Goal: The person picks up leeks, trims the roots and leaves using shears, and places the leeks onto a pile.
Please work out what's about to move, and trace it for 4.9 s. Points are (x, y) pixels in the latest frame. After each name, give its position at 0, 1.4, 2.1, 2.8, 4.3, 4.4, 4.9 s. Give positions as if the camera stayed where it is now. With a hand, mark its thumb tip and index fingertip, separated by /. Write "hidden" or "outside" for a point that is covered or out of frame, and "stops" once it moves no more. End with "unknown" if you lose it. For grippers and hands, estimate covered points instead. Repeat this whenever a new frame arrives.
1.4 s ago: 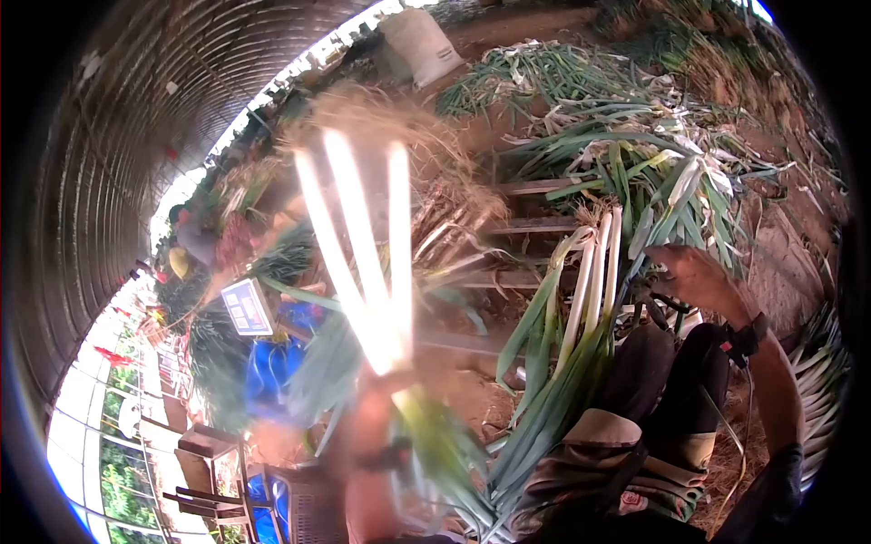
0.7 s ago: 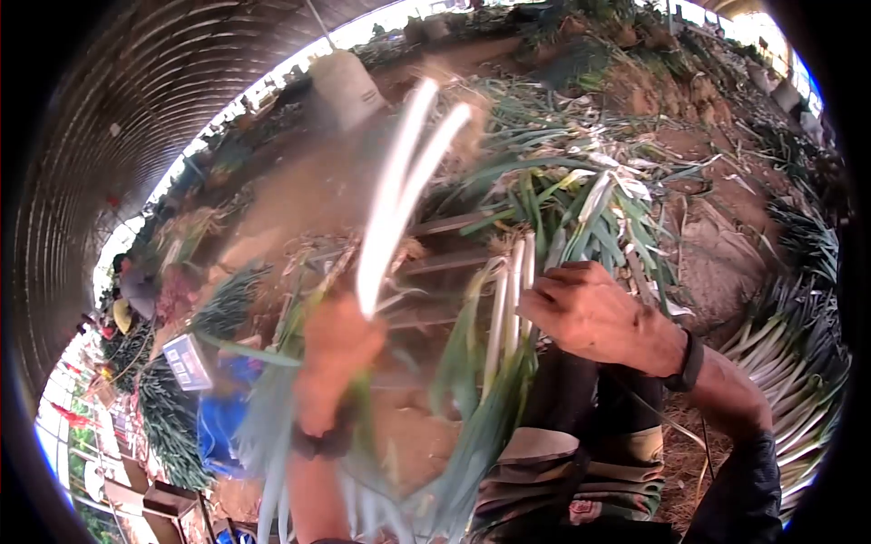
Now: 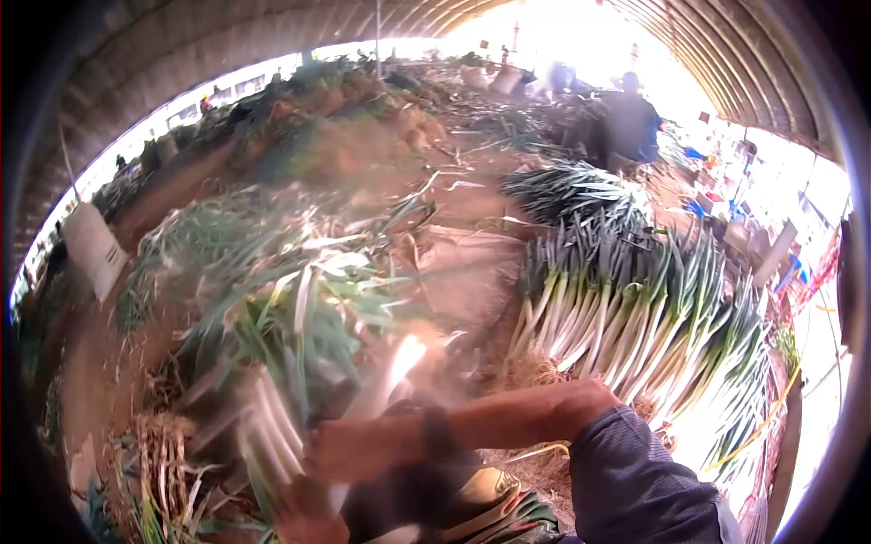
bunch of three peeled leeks: (347, 442) (691, 340) hidden hidden hidden hidden hidden
bunch of white-stemmed leeks: (276, 456) (276, 456) (299, 475) (287, 466) (252, 478) (239, 486) (237, 516)
left hand: (331, 506)/(303, 474) (264, 495)/(253, 480) (298, 487)/(288, 479) (285, 467)/(283, 459) (259, 483)/(261, 478) (247, 495)/(247, 485) outside/(245, 530)
right hand: (338, 470)/(320, 459) (675, 365)/(688, 346) (376, 428)/(362, 417) (369, 440)/(361, 429) (364, 449)/(345, 417) (360, 453)/(341, 406) (230, 484)/(205, 398)

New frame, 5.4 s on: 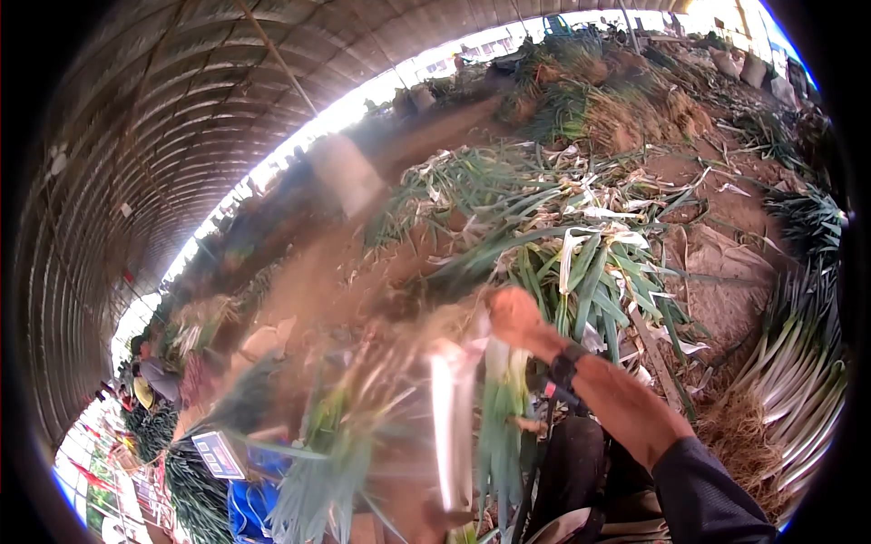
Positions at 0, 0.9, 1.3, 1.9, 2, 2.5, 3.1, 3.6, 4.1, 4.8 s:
bunch of white-stemmed leeks: (456, 476) (413, 503) (426, 501) (473, 499) (472, 509) (426, 504) (380, 469) (391, 469) (380, 468) (389, 471)
metal shears-like trimming tool: hidden hidden hidden hidden hidden hidden hidden (578, 393) (573, 397) (527, 517)
loose outer leek leaves: (501, 388) (486, 419) (457, 279) (495, 286) stops
left hand: (465, 499)/(474, 489) (423, 516)/(432, 504) (444, 520)/(452, 507) (472, 524)/(480, 508) (472, 525)/(480, 509) (422, 526)/(423, 507) (380, 483)/(392, 453) (385, 490)/(392, 448) stops
right hand: (497, 312)/(493, 313) (490, 456)/(480, 449) (468, 315)/(452, 285) (518, 312)/(518, 307) (536, 241)/(538, 240) (643, 199)/(639, 207) (527, 431)/(513, 420) (598, 405)/(589, 392) (579, 406)/(590, 391) (558, 526)/(527, 524)

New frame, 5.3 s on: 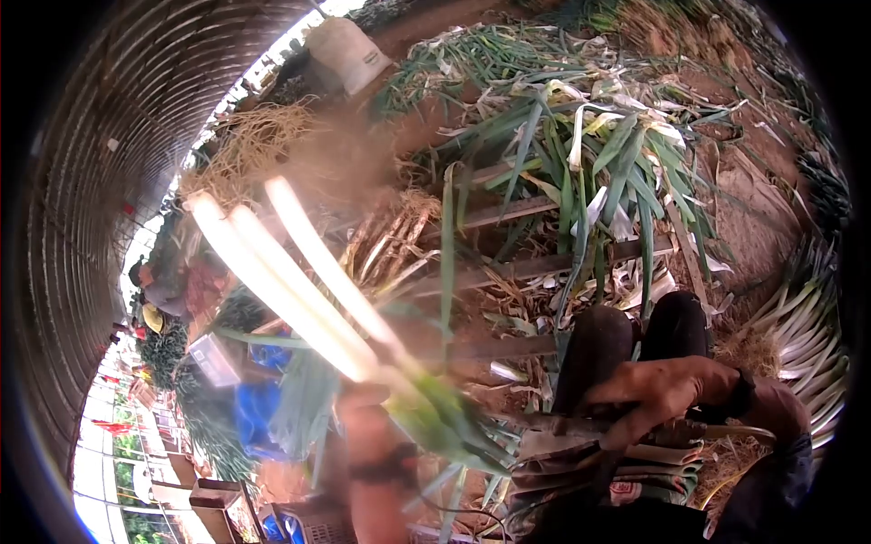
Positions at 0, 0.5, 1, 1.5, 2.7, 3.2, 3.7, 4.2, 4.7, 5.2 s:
bunch of white-stemmed leeks: (384, 367) (379, 372) (359, 364) (336, 349) hidden hidden hidden hidden hidden hidden
bundle of muddy unpeeled leeks: (365, 286) (365, 286) (365, 286) (365, 286) (365, 286) (365, 286) (365, 286) (365, 286) (365, 286) (284, 312)
metal shears-like trimming tool: (578, 427) (556, 439) (564, 440) (571, 432) hidden hidden hidden (594, 418) (552, 407) (647, 325)
left hand: (380, 394)/(392, 348) (382, 402)/(396, 357) (397, 357)/(388, 325) (404, 310)/(381, 297) unknown
right hand: (606, 446)/(595, 426) (604, 463)/(562, 440) (638, 461)/(585, 453) (592, 469)/(570, 432) unknown

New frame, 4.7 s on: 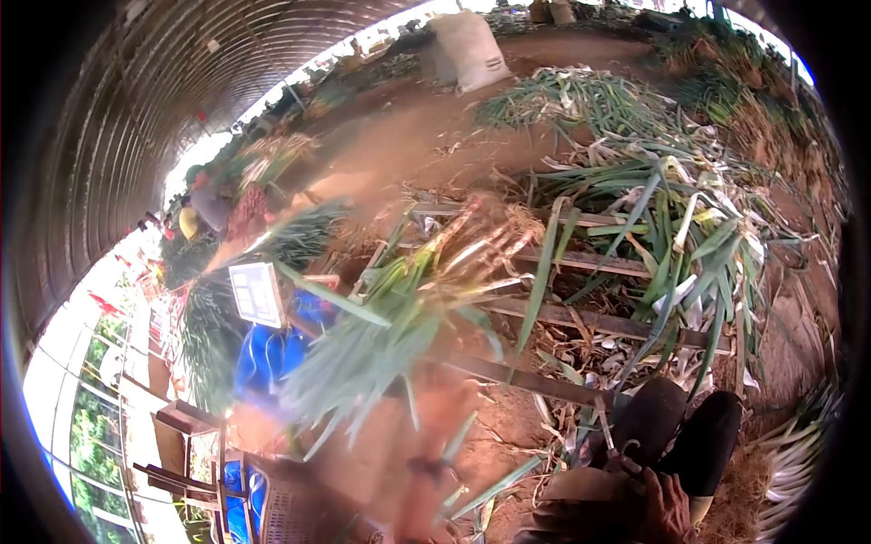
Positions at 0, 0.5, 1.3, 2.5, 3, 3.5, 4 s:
bundle of muddy unpeeled leeks: (401, 299) (403, 301) (428, 318) (454, 345) (539, 374) (513, 353) (512, 350)
metal shears-like trimming tool: (619, 460) (708, 410) (710, 401) (705, 392) (701, 388) (703, 389) (705, 395)
left hand: (469, 389)/(445, 362) (394, 361)/(371, 329) (425, 378)/(422, 364) (461, 334)/(449, 324) (545, 358)/(533, 333) (516, 325)/(496, 303) (591, 345)/(558, 319)
right hand: (632, 503)/(652, 466) (698, 449)/(728, 409) (698, 451)/(730, 399) (702, 430)/(730, 390) (698, 439)/(728, 392) stops

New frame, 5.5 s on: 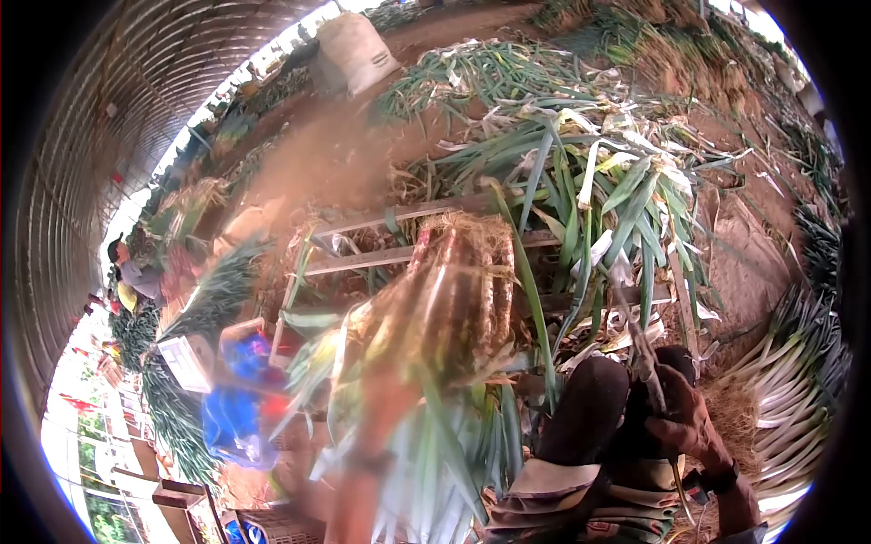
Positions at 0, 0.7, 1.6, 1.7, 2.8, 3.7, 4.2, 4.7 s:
metal shears-like trimming tool: (648, 374) (579, 462) (557, 422) (575, 387) (569, 436) (562, 420) (548, 426) (542, 431)
left hand: (428, 379)/(402, 353) (417, 380)/(418, 369) (451, 355)/(435, 337) (475, 361)/(450, 342) (414, 343)/(402, 318) (342, 298)/(337, 292) (490, 386)/(476, 376) (493, 390)/(480, 372)
right hand: (651, 432)/(659, 372) (600, 483)/(583, 449) (574, 446)/(568, 409) (582, 431)/(581, 387) (587, 473)/(584, 425) (574, 466)/(583, 416) (560, 465)/(577, 427) (555, 467)/(571, 429)

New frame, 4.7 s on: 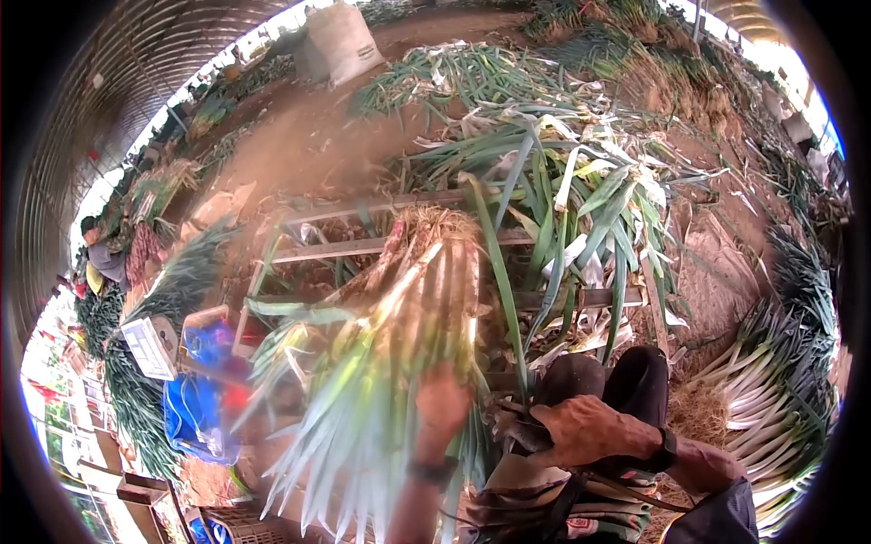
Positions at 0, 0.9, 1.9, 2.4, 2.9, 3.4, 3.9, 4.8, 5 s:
metal shears-like trimming tool: (520, 424) (504, 342) (543, 388) (527, 352) (520, 317) (573, 355) (583, 331) (523, 392) (512, 403)
left hand: (465, 384)/(452, 366) (468, 382)/(458, 373) (490, 375)/(474, 370) (478, 374)/(465, 362) (465, 371)/(453, 356) (474, 371)/(465, 361) (496, 372)/(477, 369) (477, 392)/(470, 383) (464, 387)/(456, 379)
right hand: (535, 460)/(549, 422) (516, 367)/(532, 342) (561, 422)/(551, 387) (541, 384)/(536, 350) (533, 352)/(526, 317) (582, 395)/(588, 360) (596, 357)/(613, 349) (539, 426)/(527, 383) (522, 439)/(519, 391)

